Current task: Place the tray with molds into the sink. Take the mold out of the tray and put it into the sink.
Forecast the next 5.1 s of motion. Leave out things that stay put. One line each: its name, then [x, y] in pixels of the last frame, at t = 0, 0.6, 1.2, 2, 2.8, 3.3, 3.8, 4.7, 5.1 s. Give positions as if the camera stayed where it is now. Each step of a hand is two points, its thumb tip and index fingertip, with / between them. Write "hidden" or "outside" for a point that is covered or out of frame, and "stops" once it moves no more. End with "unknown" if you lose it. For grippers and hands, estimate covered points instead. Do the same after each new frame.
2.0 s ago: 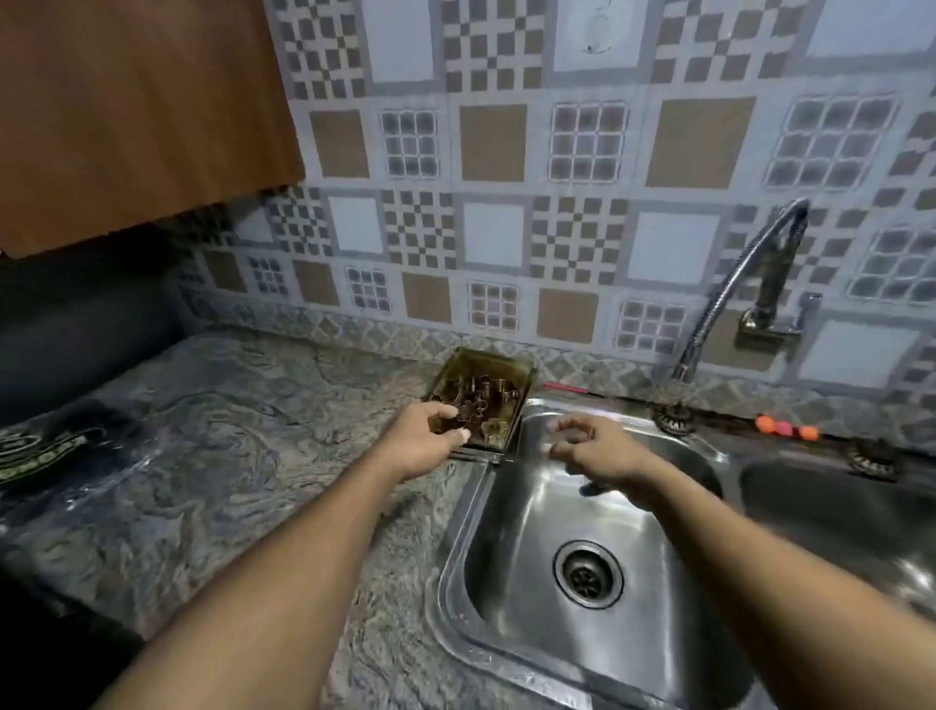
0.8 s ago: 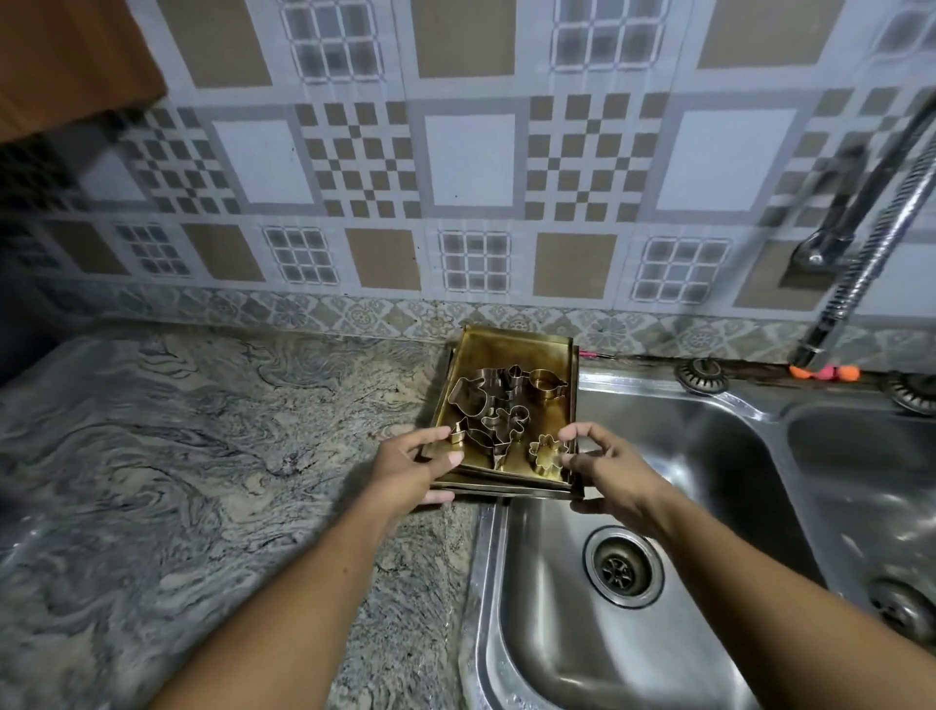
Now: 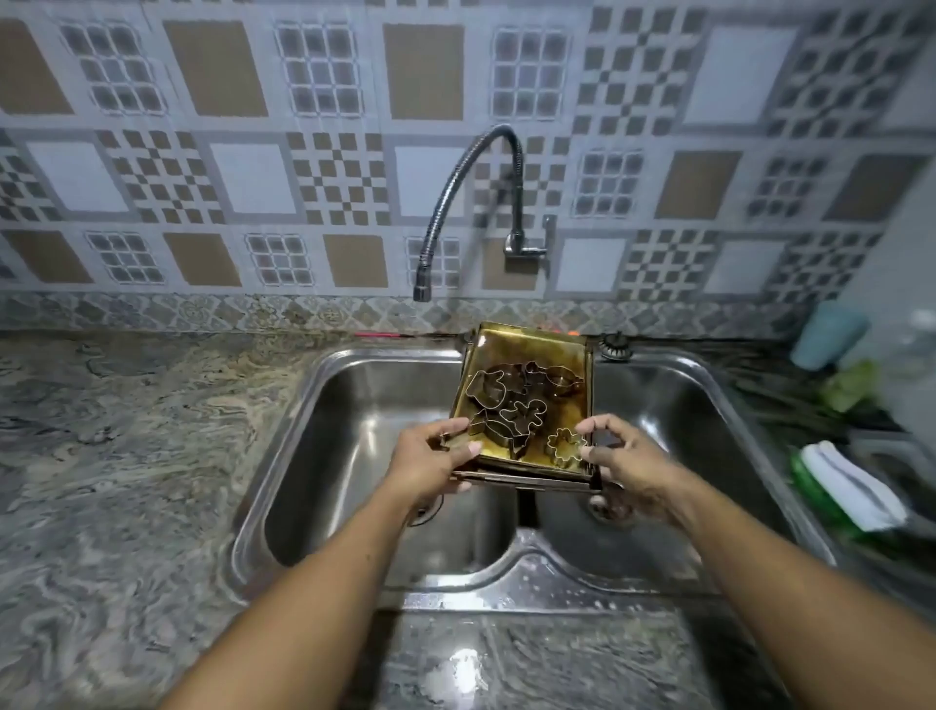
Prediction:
golden metal baking tray: [526, 401] [657, 428] [647, 472] [644, 473] [654, 458] [611, 443] [611, 447] [613, 451] [656, 438]
bunch of metal cookie molds: [521, 411] [644, 443] [636, 493] [634, 498] [642, 487] [602, 480] [593, 485] [591, 519] [591, 519]
left hand: [483, 447]/[474, 423] [616, 467]/[606, 444] [621, 513]/[610, 494] [618, 518]/[607, 503] [604, 492]/[602, 485] [557, 437]/[554, 425] [565, 455]/[561, 442] [570, 465]/[561, 450] [610, 435]/[608, 426]
right hand: [580, 452]/[574, 437] [713, 484]/[704, 466] [701, 517]/[691, 504] [697, 494]/[695, 492] [692, 470]/[684, 463] [635, 451]/[626, 441] [636, 467]/[623, 458] [639, 461]/[630, 450] [698, 448]/[689, 432]

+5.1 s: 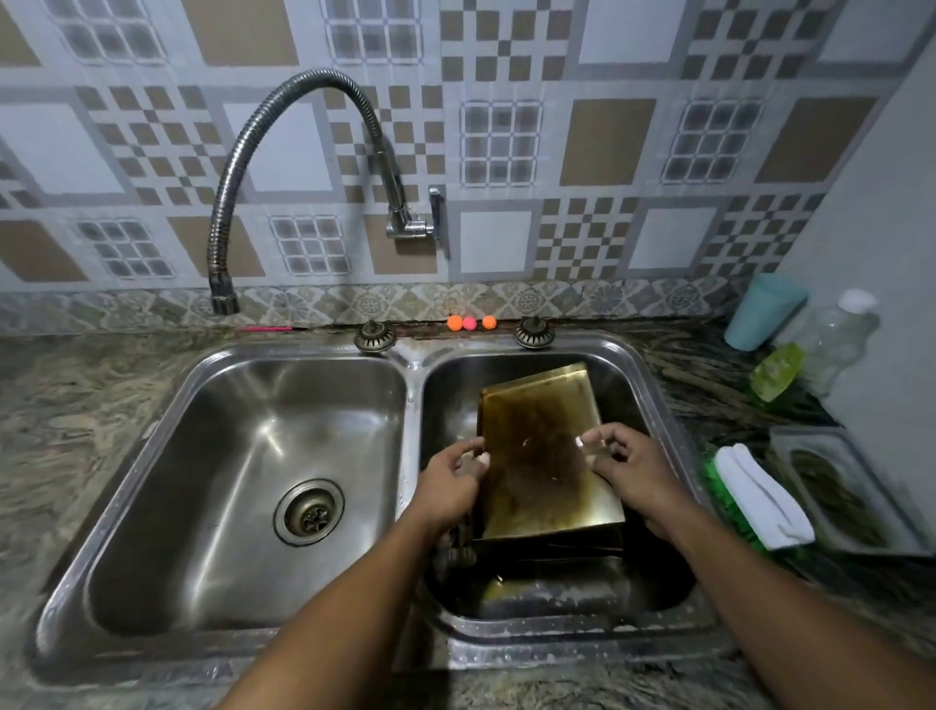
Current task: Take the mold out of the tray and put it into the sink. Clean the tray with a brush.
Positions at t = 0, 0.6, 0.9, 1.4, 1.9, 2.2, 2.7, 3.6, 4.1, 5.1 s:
golden metal baking tray: [544, 452] [605, 451] [637, 449] [667, 463] [649, 451] [612, 455] [525, 447] [461, 439] [469, 452] [595, 448]
white scrub brush with green bristles: [756, 498] [740, 487] [800, 463] [849, 486] [799, 431] [576, 405] [551, 401] [485, 476] [519, 479] [670, 466]
left hand: [490, 452]/[493, 439] [534, 442]/[544, 416] [572, 437]/[569, 405] [605, 447]/[599, 413] [583, 438]/[580, 403] [541, 429]/[542, 391] [461, 430]/[464, 387] [420, 433]/[423, 395] [417, 439]/[421, 404] [522, 452]/[522, 423]
right hand: [592, 460]/[581, 445] [746, 477]/[750, 455] [809, 448]/[807, 423] [858, 467]/[855, 446] [812, 401]/[800, 383] [584, 376]/[573, 350] [563, 369]/[560, 352] [507, 454]/[505, 429] [532, 454]/[530, 432] [647, 421]/[633, 450]

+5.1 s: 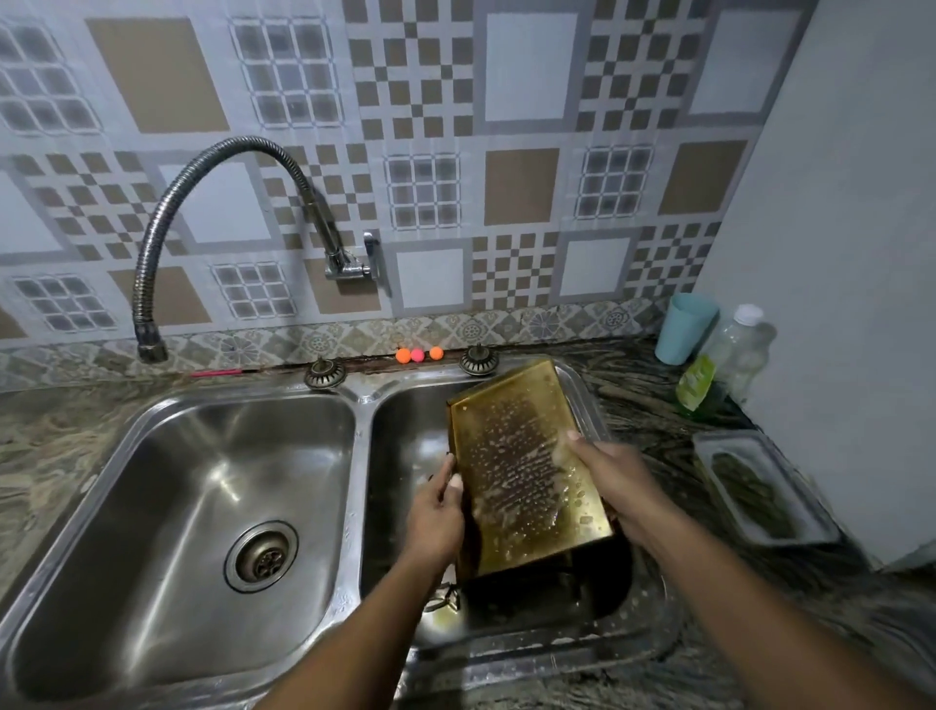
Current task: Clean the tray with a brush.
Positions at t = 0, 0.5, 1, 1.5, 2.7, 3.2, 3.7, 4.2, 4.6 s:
golden metal baking tray: [524, 466] [505, 470] [536, 485] [570, 496] [434, 492] [414, 480] [419, 495] [434, 504] [451, 496]
white scrub brush with green bristles: [588, 476] [533, 455] [640, 457] [758, 475] [449, 415] [424, 474] [437, 519] [504, 546] [552, 488]
left hand: [457, 475]/[458, 447] [513, 427]/[485, 390] [544, 439]/[531, 395] [584, 451]/[577, 406] [434, 443]/[429, 401] [394, 441]/[391, 406] [389, 449]/[383, 418] [395, 460]/[384, 429] [406, 460]/[386, 433]
right hand: [566, 435]/[555, 464] [515, 490]/[515, 464] [641, 437]/[638, 413] [760, 456]/[752, 432] [475, 392]/[473, 370] [451, 452]/[446, 429] [464, 498]/[463, 473] [516, 520]/[513, 495] [555, 478]/[540, 450]

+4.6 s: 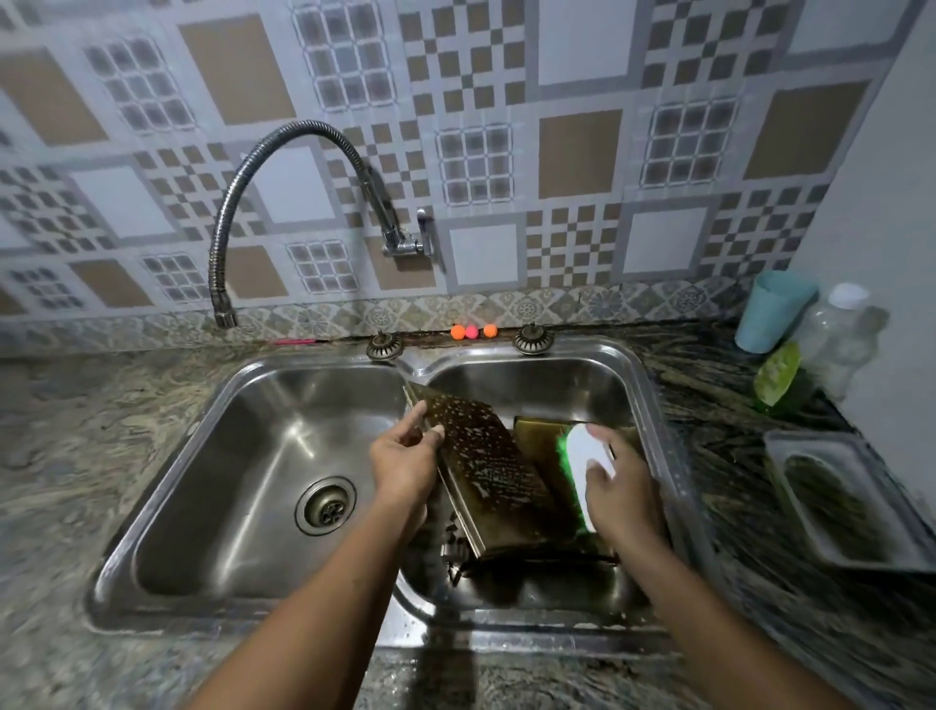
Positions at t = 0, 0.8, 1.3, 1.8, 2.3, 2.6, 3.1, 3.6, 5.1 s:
golden metal baking tray: [490, 471] [403, 400] [298, 464] [328, 515] [318, 515] stops
golden metal baking tray: [550, 468] [550, 468] [550, 468] [550, 468] [550, 468] [550, 468] [560, 485] [581, 424] [617, 431]
white scrub brush with green bristles: [586, 473] [456, 379] [334, 438] [335, 480] [464, 413] [571, 502] [592, 515] [648, 433] [708, 415]
left hand: [441, 431]/[425, 404] [348, 366]/[343, 347] [206, 469]/[215, 443] [263, 503]/[260, 472] [403, 427]/[414, 411] [504, 505]/[503, 487] [527, 524]/[528, 491] [529, 429]/[529, 398] [553, 429]/[557, 388]
right hand: [591, 463]/[577, 433] [434, 391]/[431, 387] [315, 448]/[330, 435] [326, 483]/[334, 468] [467, 393]/[463, 377] [574, 481]/[568, 464] [595, 494]/[589, 478] [660, 402]/[650, 385] [726, 378]/[716, 360]

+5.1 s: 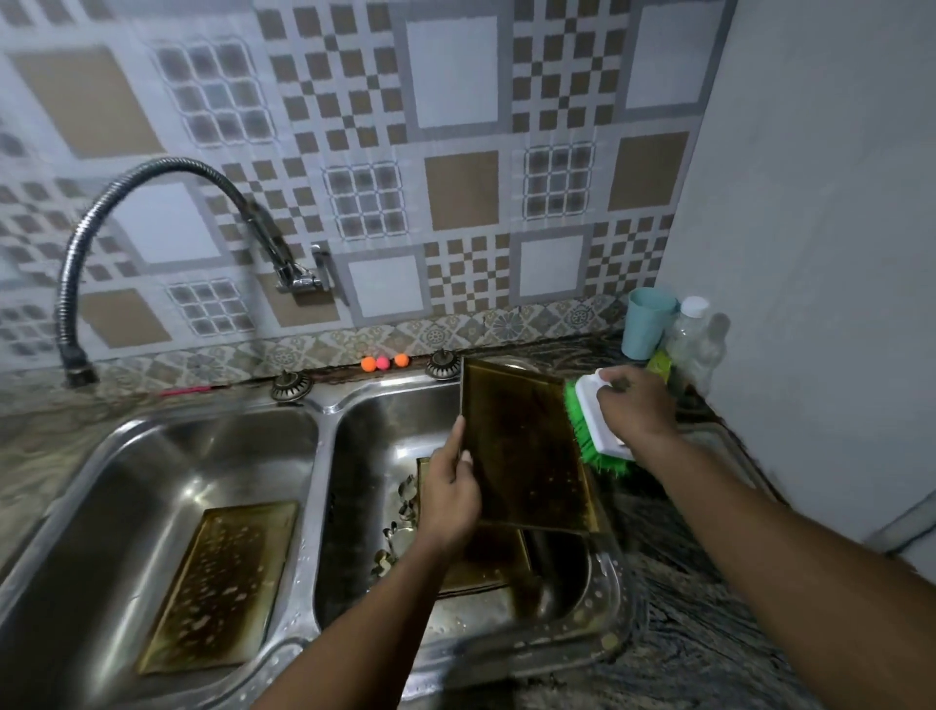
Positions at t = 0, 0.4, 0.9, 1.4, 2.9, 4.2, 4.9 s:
golden metal baking tray: [522, 447] [442, 454] [347, 444] [324, 449] [440, 462] [519, 488] [412, 454]
white scrub brush with green bristles: [598, 422] [470, 395] [354, 466] [312, 493] [464, 447] [699, 472] [472, 419]
left hand: [462, 452]/[462, 412] [372, 466]/[368, 420] [292, 467]/[290, 426] [255, 472]/[260, 437] [434, 417]/[406, 394] [514, 458]/[506, 414] [392, 426]/[394, 397]
right hand: [608, 386]/[599, 371] [479, 367]/[479, 351] [365, 440]/[363, 423] [329, 476]/[330, 455] [443, 473]/[454, 478] [704, 451]/[699, 432] [486, 392]/[485, 372]

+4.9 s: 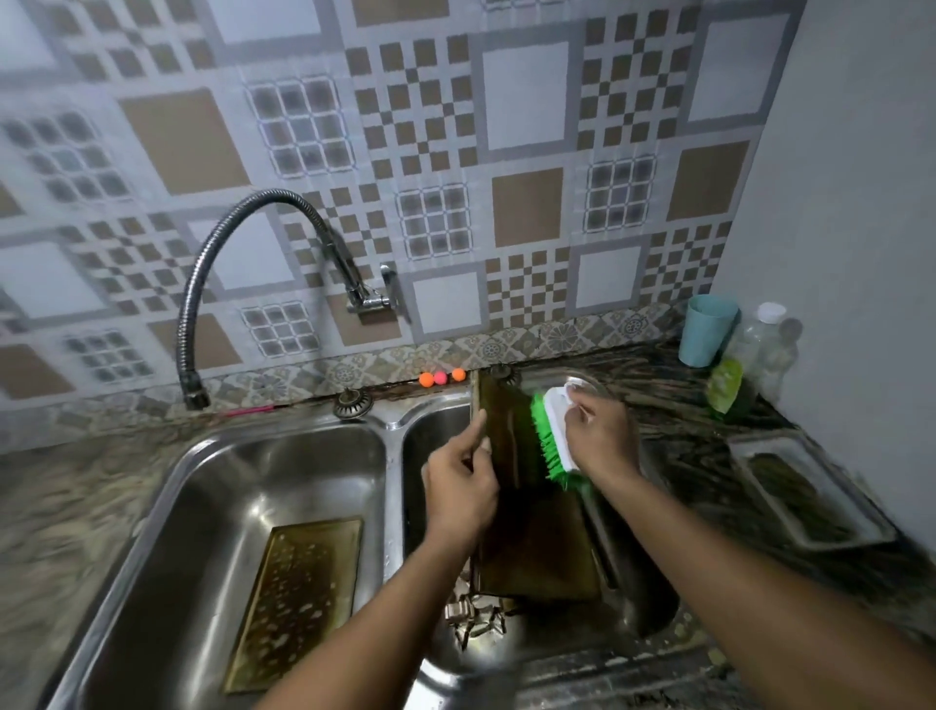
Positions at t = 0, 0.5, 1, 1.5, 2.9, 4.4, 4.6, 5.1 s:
golden metal baking tray: [500, 468] [441, 485] [430, 503] [471, 498] [289, 508] [288, 607] stops
golden metal baking tray: [538, 539] [538, 539] [538, 539] [538, 539] [538, 539] [538, 539] [532, 527] [533, 517]
white scrub brush with green bristles: [557, 432] [474, 503] [486, 555] [553, 491] [343, 495] [569, 544] [573, 552] [584, 513]
left hand: [485, 441]/[483, 412] [391, 449]/[390, 429] [372, 462]/[373, 444] [400, 457]/[396, 438] [200, 548]/[209, 520] [512, 574]/[507, 560] [515, 587]/[511, 565] [495, 537]/[489, 509]
right hand: [572, 404]/[566, 384] [486, 478]/[481, 455] [496, 530]/[496, 506] [556, 489]/[541, 460] [323, 512]/[319, 511] [571, 531]/[558, 519] [573, 537]/[562, 526] [592, 494]/[575, 483]

